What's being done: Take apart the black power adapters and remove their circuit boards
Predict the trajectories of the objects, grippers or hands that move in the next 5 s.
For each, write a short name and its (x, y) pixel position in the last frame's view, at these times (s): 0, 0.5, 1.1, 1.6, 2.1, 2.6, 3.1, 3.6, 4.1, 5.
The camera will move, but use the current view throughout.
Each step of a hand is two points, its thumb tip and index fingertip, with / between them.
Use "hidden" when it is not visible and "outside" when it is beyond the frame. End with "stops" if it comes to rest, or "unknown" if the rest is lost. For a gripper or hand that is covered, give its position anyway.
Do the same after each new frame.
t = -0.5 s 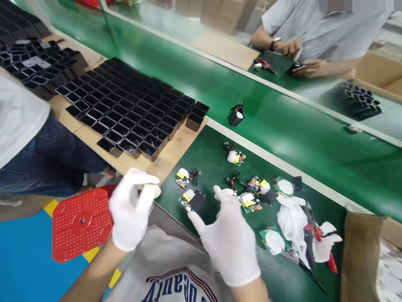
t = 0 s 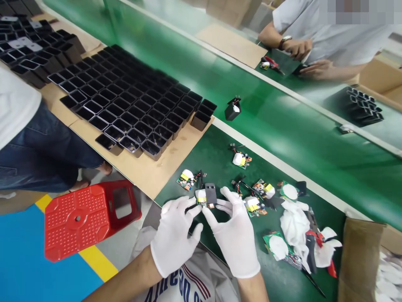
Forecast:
circuit board with black plug cap: (205, 196) (210, 198) (221, 208) (225, 205) (234, 226) (257, 254) (282, 298) (269, 288) (264, 283) (251, 268)
black adapter shell: (151, 149) (151, 149) (151, 149) (151, 149) (193, 220) (222, 227) (250, 270) (241, 269) (242, 269) (238, 263)
left hand: (195, 220)/(201, 206) (206, 210)/(201, 199) (206, 222)/(212, 228) (163, 164)/(154, 153) (196, 217)/(191, 220) (217, 237)/(217, 205) (226, 267)/(258, 246) (224, 269)/(258, 247) (227, 272)/(258, 249) (229, 270)/(255, 246)
right hand: (207, 202)/(222, 186) (215, 199)/(218, 191) (208, 207)/(227, 189) (209, 208)/(225, 191) (224, 221)/(242, 206) (259, 270)/(261, 237) outside/(291, 276) outside/(282, 273) outside/(277, 270) (232, 283)/(256, 254)

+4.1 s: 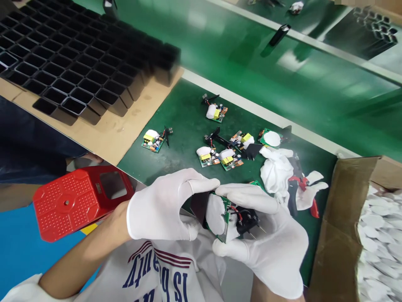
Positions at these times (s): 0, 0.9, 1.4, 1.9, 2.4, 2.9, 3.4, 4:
circuit board with black plug cap: (222, 216) (215, 207) (208, 204) (210, 207) (254, 246) (218, 219) (213, 217) (210, 210)
black adapter shell: (200, 207) (197, 202) (193, 200) (195, 202) (200, 200) (197, 209) (196, 207) (194, 205)
left hand: (194, 218)/(220, 185) (197, 216)/(217, 183) (200, 221)/(210, 183) (204, 227)/(215, 187) (188, 211)/(210, 182) (193, 229)/(216, 188) (192, 225)/(215, 188) (198, 229)/(212, 187)
right hand: (205, 247)/(230, 196) (192, 224)/(215, 189) (189, 221)/(206, 185) (192, 226)/(208, 186) (236, 254)/(253, 203) (204, 246)/(223, 191) (200, 233)/(217, 192) (192, 226)/(207, 187)

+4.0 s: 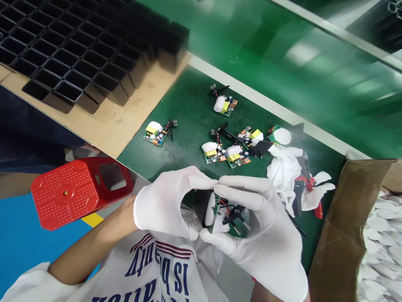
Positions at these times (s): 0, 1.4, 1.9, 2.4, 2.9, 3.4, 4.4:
circuit board with black plug cap: (219, 213) (223, 187) (241, 182) (251, 197) (212, 189) (209, 188) (231, 180)
black adapter shell: (201, 206) (220, 197) (255, 203) (229, 198) (208, 193) (206, 194) (245, 203)
left hand: (202, 229)/(220, 187) (204, 213)/(200, 170) (188, 193)/(188, 159) (187, 190)/(186, 159) stops
right hand: (198, 228)/(217, 189) (218, 202)/(233, 187) (228, 202)/(238, 182) (234, 215)/(249, 207) (210, 206)/(207, 193) (210, 204)/(205, 193) (242, 204)/(228, 188)

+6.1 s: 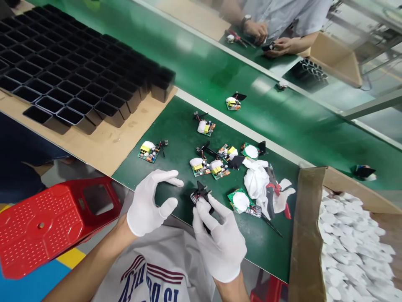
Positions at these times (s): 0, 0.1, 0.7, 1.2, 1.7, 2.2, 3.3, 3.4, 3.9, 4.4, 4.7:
circuit board with black plug cap: (201, 195) (200, 191) (195, 192) (195, 192) (211, 202) hidden (200, 206) (199, 205) (197, 203) (191, 196) (192, 206)
black adapter shell: (200, 202) (199, 197) (194, 198) (193, 198) (200, 210) hidden (193, 207) (193, 205) (192, 204) (178, 199) (177, 209)
red and black pliers: (274, 190) (274, 190) (274, 190) (274, 190) (274, 190) (274, 190) (271, 188) (273, 190) (357, 202) (238, 241) (228, 234)
left hand: (179, 196)/(177, 172) (179, 197)/(177, 172) (180, 198)/(179, 174) (179, 195)/(178, 174) (178, 195)/(178, 177) (175, 195)/(175, 177) (202, 211)/(202, 187) (200, 210)/(200, 188) (198, 211)/(200, 188) (184, 206)/(201, 177) (181, 211)/(201, 183)
right hand: (200, 205)/(194, 197) (200, 205)/(193, 198) (197, 207)/(190, 198) (198, 208)/(190, 199) (215, 210)/(209, 203) unknown

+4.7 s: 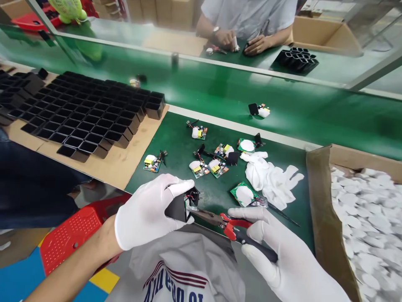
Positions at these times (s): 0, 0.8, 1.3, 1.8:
circuit board with black plug cap: (190, 204) (215, 200) (210, 197) (216, 200)
black adapter shell: (178, 208) (170, 198) (186, 196) (185, 191)
red and black pliers: (231, 227) (264, 225) (247, 223) (264, 229)
left hand: (183, 211)/(194, 182) (182, 213)/(183, 189) (193, 206)/(191, 180) (190, 199)/(190, 177)
right hand: (241, 235)/(252, 250) (260, 231)/(255, 223) (249, 224)/(270, 244) (271, 226)/(295, 251)

